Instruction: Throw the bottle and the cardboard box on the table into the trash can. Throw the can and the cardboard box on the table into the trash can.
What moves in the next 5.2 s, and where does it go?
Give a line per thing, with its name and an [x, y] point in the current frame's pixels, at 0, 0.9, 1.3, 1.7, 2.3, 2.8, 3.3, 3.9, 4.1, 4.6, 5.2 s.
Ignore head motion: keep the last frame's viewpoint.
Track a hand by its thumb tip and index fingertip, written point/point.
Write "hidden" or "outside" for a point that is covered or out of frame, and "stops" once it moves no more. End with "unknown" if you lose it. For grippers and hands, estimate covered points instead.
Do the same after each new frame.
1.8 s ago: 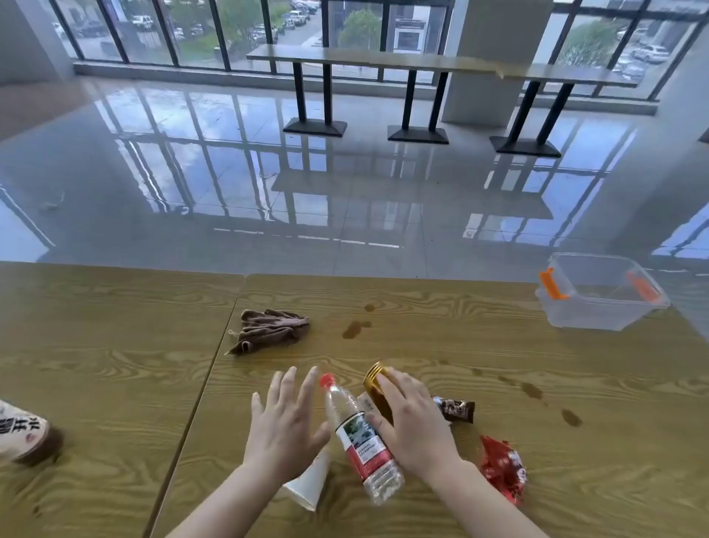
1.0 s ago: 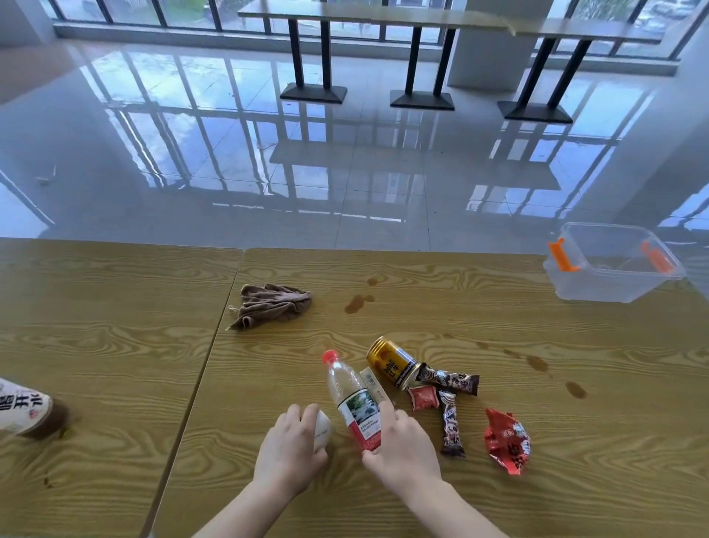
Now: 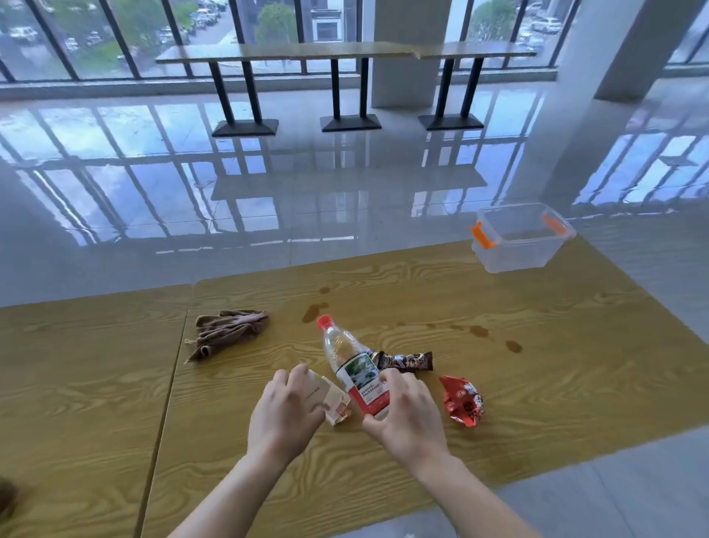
clear water bottle with red cap: [357, 374] outside outside outside outside outside outside outside outside hidden hidden
white paper cup: [314, 390] [552, 521] outside outside outside outside outside outside outside outside hidden
left hand: [318, 404]/[304, 365] outside/[562, 494] outside outside outside outside outside outside outside outside outside/[536, 487]
right hand: [369, 414]/[380, 383] outside outside outside outside outside outside outside outside outside outside

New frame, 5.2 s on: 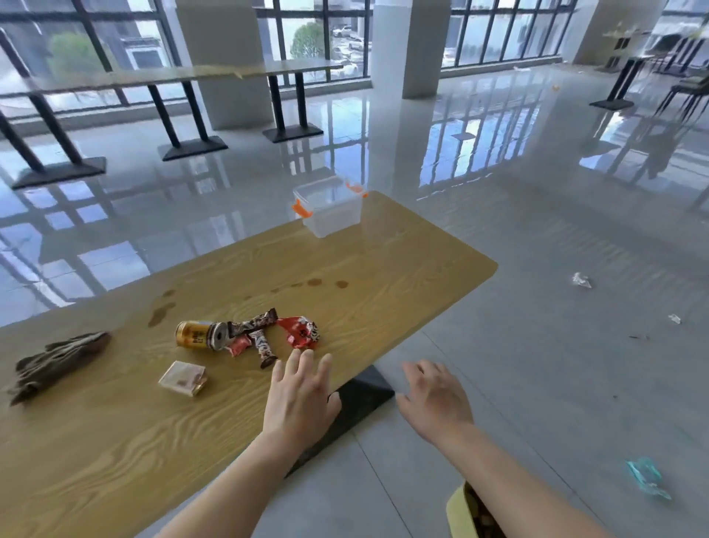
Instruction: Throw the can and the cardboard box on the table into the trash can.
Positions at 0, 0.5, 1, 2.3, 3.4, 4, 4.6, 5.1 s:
small cream cardboard box: [183, 378] [183, 378] [183, 378] [155, 352] [408, 408] [495, 474] [504, 513] [499, 521]
gold drink can: [203, 335] [203, 335] [203, 335] [193, 325] [451, 411] [533, 506] outside outside
left hand: [336, 391]/[327, 352] [190, 402]/[181, 367] [182, 380]/[168, 355] [155, 373]/[157, 340] [405, 427]/[418, 386] [484, 484]/[505, 461] [498, 524]/[512, 504] [490, 528]/[500, 514]
right hand: [400, 386]/[404, 368] [254, 375]/[260, 349] [215, 338]/[218, 322] [193, 337]/[195, 308] [442, 425]/[462, 390] [521, 513]/[546, 503] outside outside

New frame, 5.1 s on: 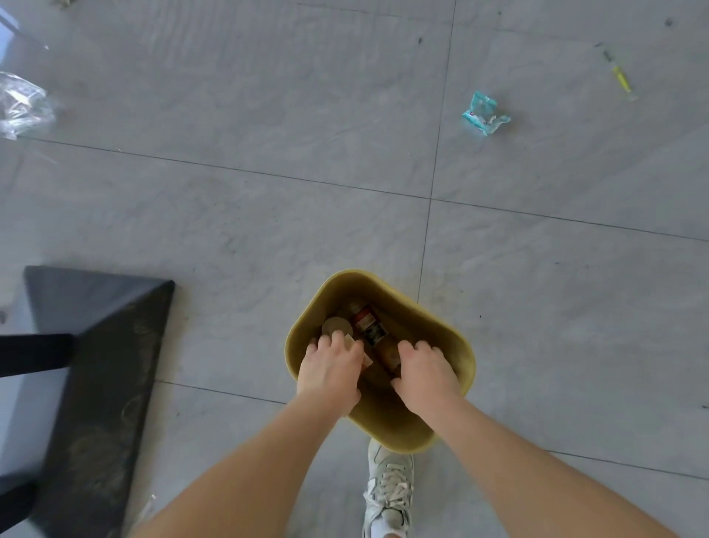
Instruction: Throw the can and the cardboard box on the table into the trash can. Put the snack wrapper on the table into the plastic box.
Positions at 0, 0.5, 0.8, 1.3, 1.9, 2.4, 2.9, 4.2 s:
gold drink can: [392, 364] [362, 384] [362, 384] hidden hidden hidden hidden hidden
left hand: [357, 377]/[360, 343] [347, 377]/[344, 341] [318, 378]/[315, 328] outside unknown
right hand: [391, 370]/[398, 348] [395, 361]/[398, 335] [393, 363]/[395, 335] [237, 447]/[293, 336] unknown

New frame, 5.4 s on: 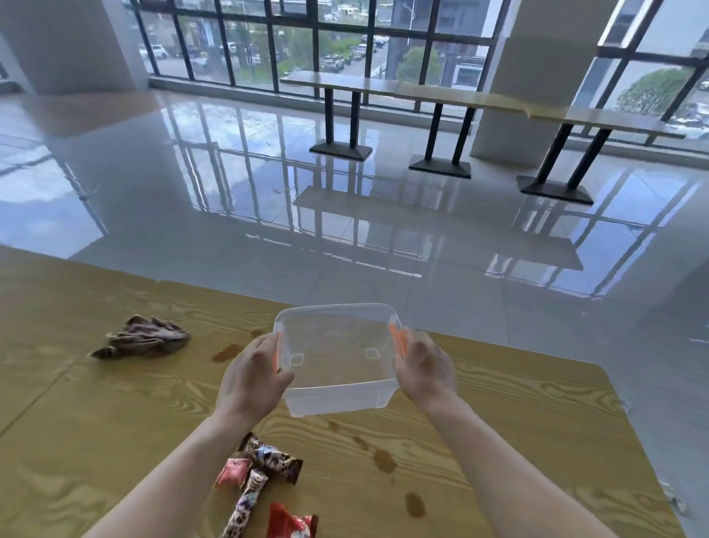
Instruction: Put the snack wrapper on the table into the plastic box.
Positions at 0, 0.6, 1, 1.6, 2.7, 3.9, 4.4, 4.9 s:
clear plastic box with orange latches: [337, 358] [193, 380] [167, 395] stops
crumpled red snack wrapper: [291, 524] [291, 524] [291, 524] [291, 524] outside [149, 375] [119, 398] [119, 398]
brown chocolate bar wrapper: [246, 502] [246, 502] [246, 502] [246, 502] [247, 491] [135, 373] [113, 388] [84, 408]
left hand: [286, 371]/[282, 340] [118, 394]/[126, 351] [91, 408]/[101, 363] [93, 410]/[91, 370] [242, 524]/[254, 490] [124, 390]/[141, 383] [142, 401]/[152, 375] [202, 490]/[223, 474]
right hand: [398, 338]/[400, 333] [253, 374]/[258, 357] [217, 388]/[229, 372] [216, 390]/[243, 366] outside/[293, 511] [166, 382]/[180, 352] [197, 368]/[205, 340] [261, 446]/[268, 418]

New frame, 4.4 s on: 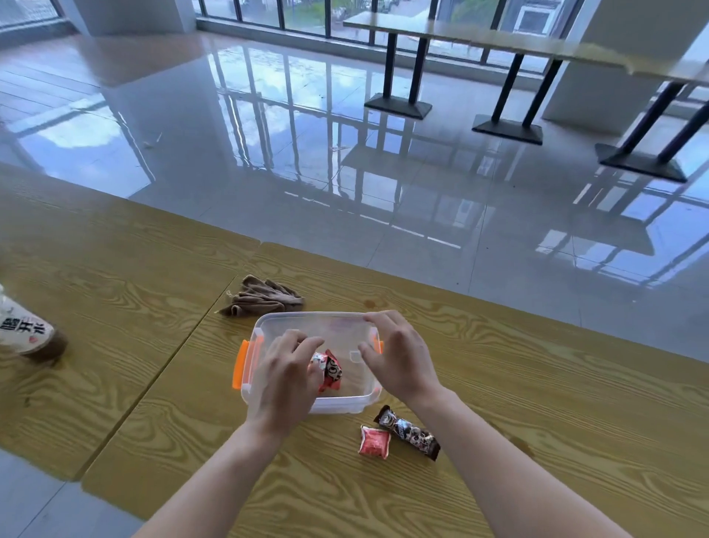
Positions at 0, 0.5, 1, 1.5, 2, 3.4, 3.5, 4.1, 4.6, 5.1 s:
clear plastic box with orange latches: [314, 362] [314, 362] [314, 362] [314, 362] [314, 362] [319, 362] [319, 362] [365, 352] [467, 367] [566, 376]
brown chocolate bar wrapper: [308, 360] [306, 382] stops
brown chocolate bar wrapper: [408, 433] [408, 433] [396, 425] [414, 420] [439, 374] [345, 371] stops
small pink-red snack packet: [374, 441] [380, 442] [382, 449] [385, 456] [386, 399] [273, 385] stops
left hand: [311, 369]/[319, 345] [372, 460]/[385, 446] [379, 458]/[380, 456] [372, 463]/[380, 456] [374, 413]/[388, 392] [260, 367]/[257, 329] [261, 360]/[257, 329] [303, 338]/[311, 310] [409, 335]/[428, 315] [547, 339]/[562, 328]
right hand: [362, 342]/[365, 314] [409, 421]/[408, 394] [402, 431]/[402, 410] [424, 425]/[421, 418] [447, 383]/[441, 376] [365, 356]/[377, 323] [368, 354]/[377, 318] [429, 350]/[429, 334] [557, 395]/[568, 370] [704, 393]/[708, 378]

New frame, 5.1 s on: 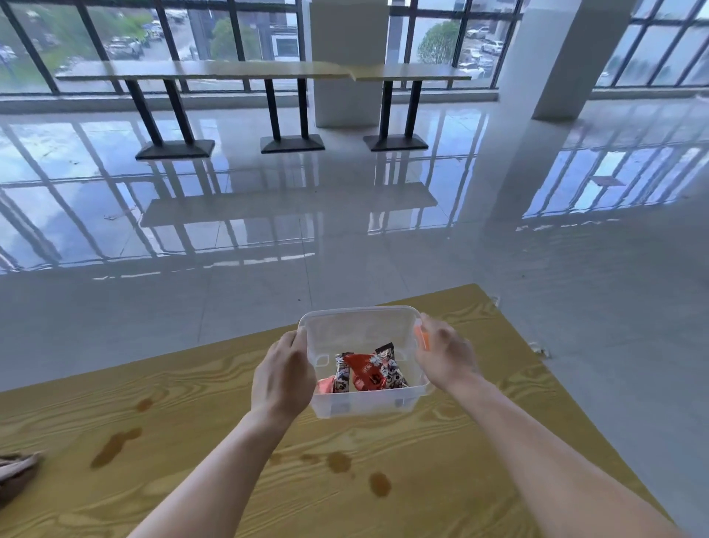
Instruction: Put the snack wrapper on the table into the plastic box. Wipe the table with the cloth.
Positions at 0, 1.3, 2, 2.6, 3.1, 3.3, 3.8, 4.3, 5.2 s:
clear plastic box with orange latches: [363, 361] [404, 320] [419, 314] stops
brown cloth: [16, 475] [16, 475] [16, 475] [16, 475] [3, 485] [12, 487] [111, 477] [233, 512] [414, 485]
left hand: [293, 360]/[306, 341] [376, 307]/[364, 282] [268, 355]/[245, 314] outside outside outside outside outside/[98, 507] [207, 535]/[190, 489]
right hand: [420, 336]/[421, 320] [443, 299]/[448, 274] [333, 329]/[328, 300] [64, 430]/[67, 377] outside outside [43, 497]/[40, 476] outside/[177, 494] [377, 516]/[401, 483]

